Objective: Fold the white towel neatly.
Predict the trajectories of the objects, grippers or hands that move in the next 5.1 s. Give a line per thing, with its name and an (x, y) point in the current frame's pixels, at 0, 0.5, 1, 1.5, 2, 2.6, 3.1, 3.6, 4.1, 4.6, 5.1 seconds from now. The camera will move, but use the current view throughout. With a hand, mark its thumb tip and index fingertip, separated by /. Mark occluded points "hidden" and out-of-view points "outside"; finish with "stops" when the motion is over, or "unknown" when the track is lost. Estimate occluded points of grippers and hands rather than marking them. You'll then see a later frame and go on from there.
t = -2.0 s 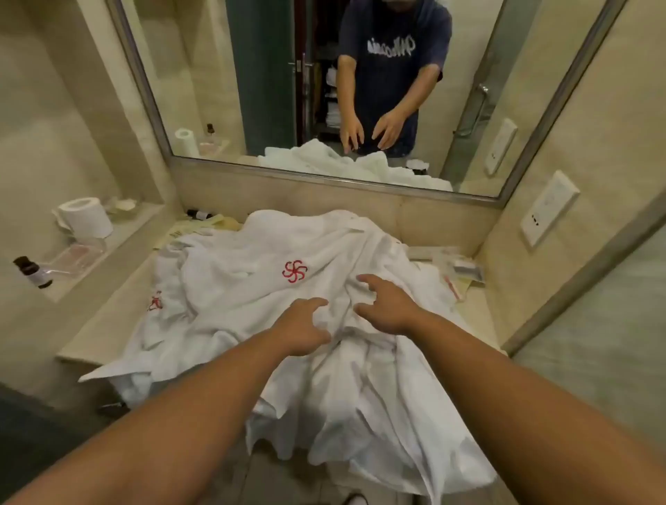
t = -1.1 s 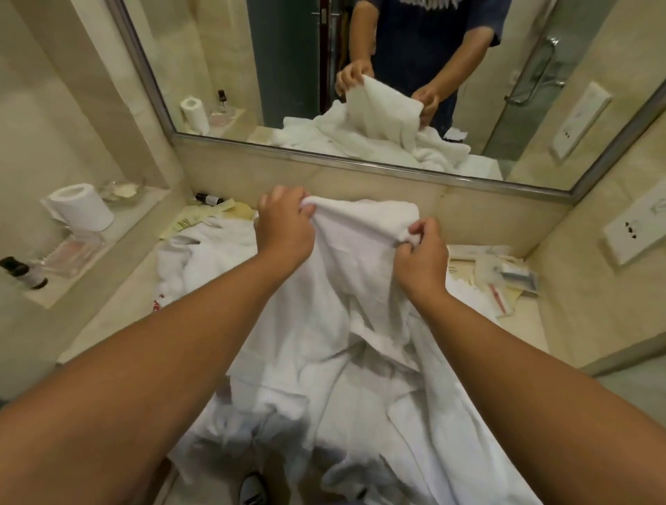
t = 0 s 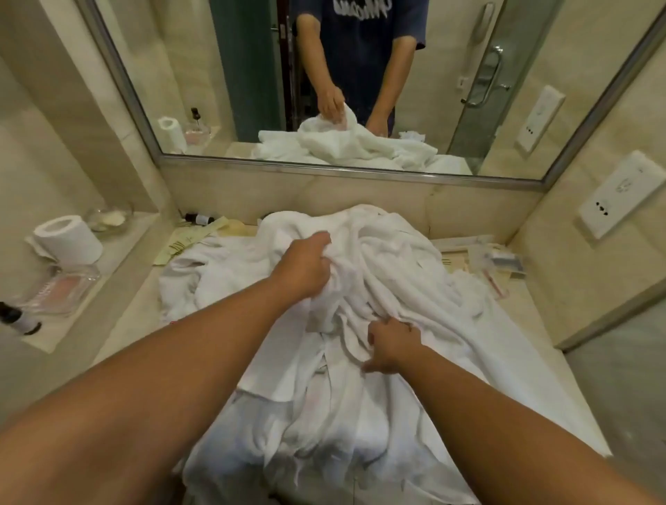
white towel with red flower logo: (343, 297) (366, 272) (370, 243) (389, 268) (383, 277) (367, 273) (372, 287) (376, 286) (371, 291) (370, 285) (371, 283)
left hand: (322, 256)/(328, 251) (295, 174)/(285, 169) (238, 171)/(235, 164) (364, 236)/(366, 201) (378, 215)/(378, 179) (290, 149)/(268, 147) (409, 270)/(386, 260) (387, 230)/(370, 228) (376, 209)/(362, 206) (390, 194)/(382, 196) (371, 160)/(366, 175)
right hand: (361, 363)/(373, 340) (476, 233)/(468, 243) (507, 192)/(506, 208) (430, 212)/(440, 192) (403, 248)/(393, 232) (408, 257)/(417, 262) (394, 211)/(401, 213) (409, 207)/(414, 201) (395, 247)/(403, 249) (377, 253)/(387, 235) (414, 203)/(413, 228)

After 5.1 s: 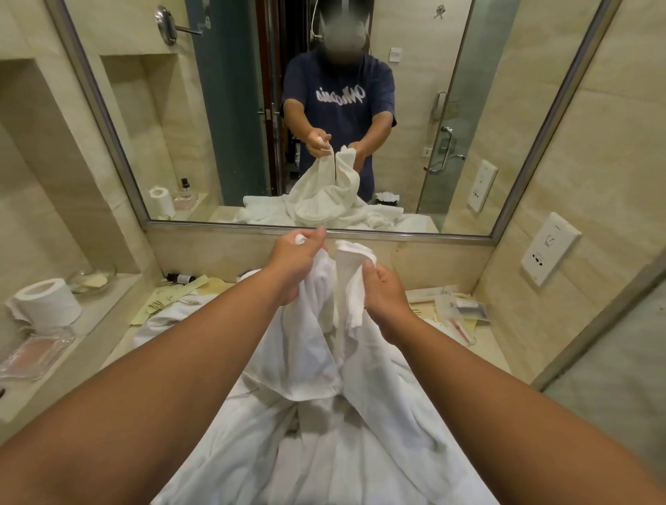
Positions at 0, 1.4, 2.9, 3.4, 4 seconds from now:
white towel with red flower logo: (333, 333) (341, 322) (341, 338) (323, 351) (325, 353)
left hand: (327, 226)/(324, 238) (366, 341)/(349, 300) (308, 295)/(320, 302) (319, 299)/(290, 302) (308, 344)/(311, 342)
right hand: (366, 261)/(366, 282) (362, 264)/(343, 271) (349, 264)/(359, 274) (350, 337)/(343, 329) (352, 316)/(351, 299)

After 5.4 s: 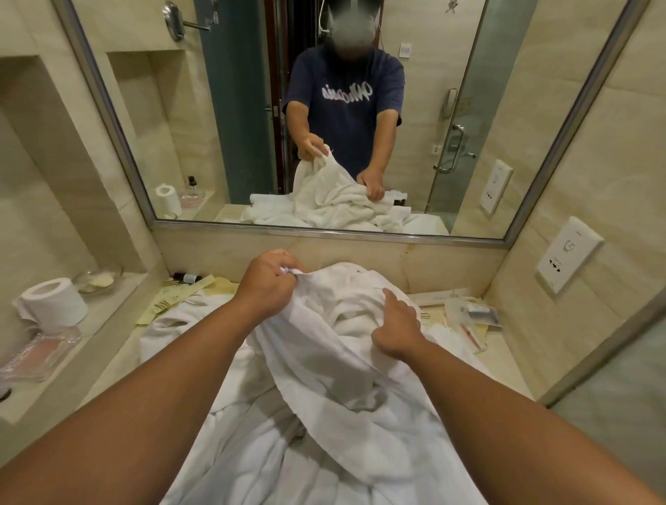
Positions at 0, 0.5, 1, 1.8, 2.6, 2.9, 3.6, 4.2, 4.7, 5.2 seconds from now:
white towel with red flower logo: (338, 354) (358, 341) (363, 347) (360, 353) (358, 355) (358, 354) (358, 343) (356, 353) (365, 366) (364, 365)
left hand: (288, 279)/(305, 277) (264, 264)/(281, 262) (262, 289)/(262, 269) (242, 286)/(249, 280) (262, 289)/(265, 287) (262, 290)/(268, 291) (240, 260)/(227, 280) (260, 298)/(267, 295) (393, 359)/(371, 315) (350, 303)/(352, 301)

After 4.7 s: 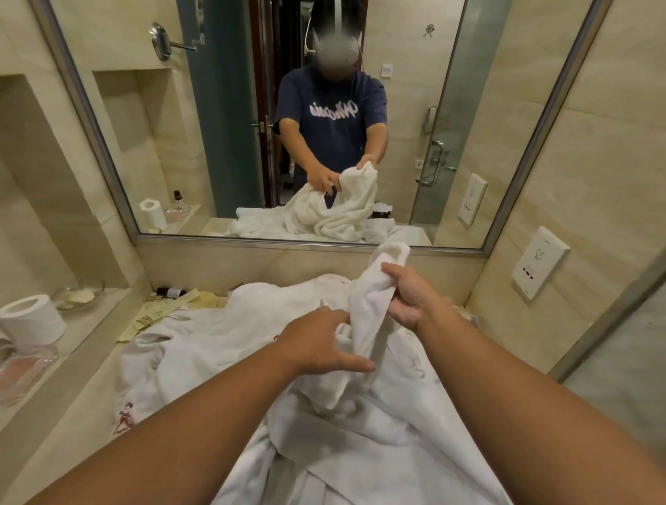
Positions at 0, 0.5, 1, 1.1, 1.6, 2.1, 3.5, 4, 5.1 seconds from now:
white towel with red flower logo: (349, 375) (347, 374) (341, 368) (341, 367) (339, 366) (338, 367) (339, 368) (336, 379) (333, 376)
left hand: (374, 367)/(354, 324) (333, 313)/(336, 311) (353, 296)/(368, 283) (355, 299)/(369, 291) (346, 284)/(358, 276) (337, 285)/(336, 282) (321, 298)/(288, 279) (260, 359)/(273, 334) (327, 287)/(323, 278)
right hand: (380, 268)/(382, 265) (401, 283)/(392, 271) (372, 272)/(356, 272) (368, 260)/(349, 256) (374, 260)/(351, 253) (352, 312)/(336, 254) (360, 291)/(387, 276) (393, 366)/(393, 351) (343, 294)/(349, 319)

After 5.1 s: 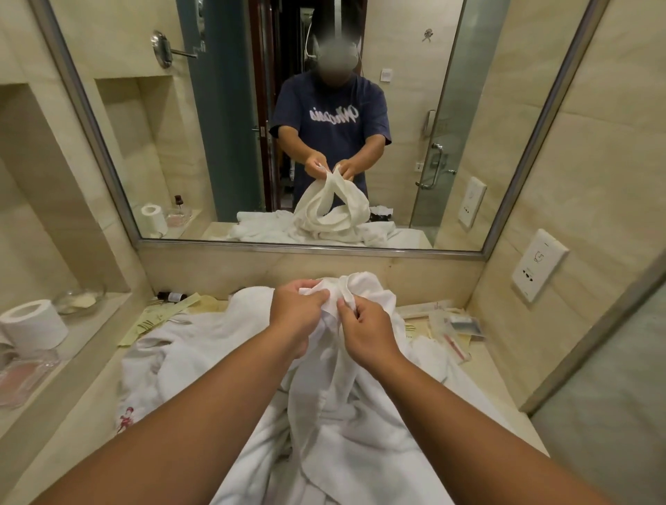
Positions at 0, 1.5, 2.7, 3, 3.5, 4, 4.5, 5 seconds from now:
white towel with red flower logo: (333, 380) (338, 385) (332, 381) (345, 399) outside outside hidden hidden
left hand: (326, 291)/(322, 282) (340, 301)/(351, 298) (341, 327)/(343, 331) (316, 360)/(307, 383) (347, 453)/(317, 380) outside unknown
right hand: (342, 298)/(348, 323) (341, 309)/(342, 287) (374, 302)/(363, 299) (401, 305)/(393, 303) (493, 391)/(472, 405) outside unknown

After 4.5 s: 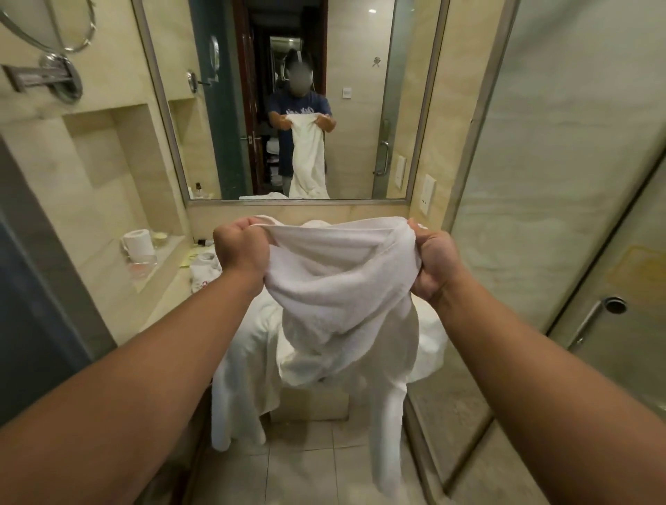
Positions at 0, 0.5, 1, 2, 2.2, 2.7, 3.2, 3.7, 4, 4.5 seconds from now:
white towel with red flower logo: (343, 312) (346, 374) (362, 351) (373, 377) (376, 377) (371, 356) (374, 372) (358, 378) (353, 376) (350, 365)
left hand: (258, 244)/(278, 229) (253, 224)/(272, 215) (250, 263)/(256, 273) (270, 298)/(302, 298) (276, 295)/(316, 299) (297, 289)/(322, 290) (293, 295)/(283, 296) (278, 272)/(301, 271) (282, 270)/(291, 265) (286, 271)/(300, 270)
right hand: (403, 224)/(385, 231) (442, 226)/(433, 239) (430, 240)/(424, 249) (431, 249)/(421, 252) (432, 248)/(425, 248) (437, 251)/(434, 248) (429, 260)/(423, 254) (434, 287)/(435, 276) (437, 281)/(450, 275) (432, 282)/(434, 282)

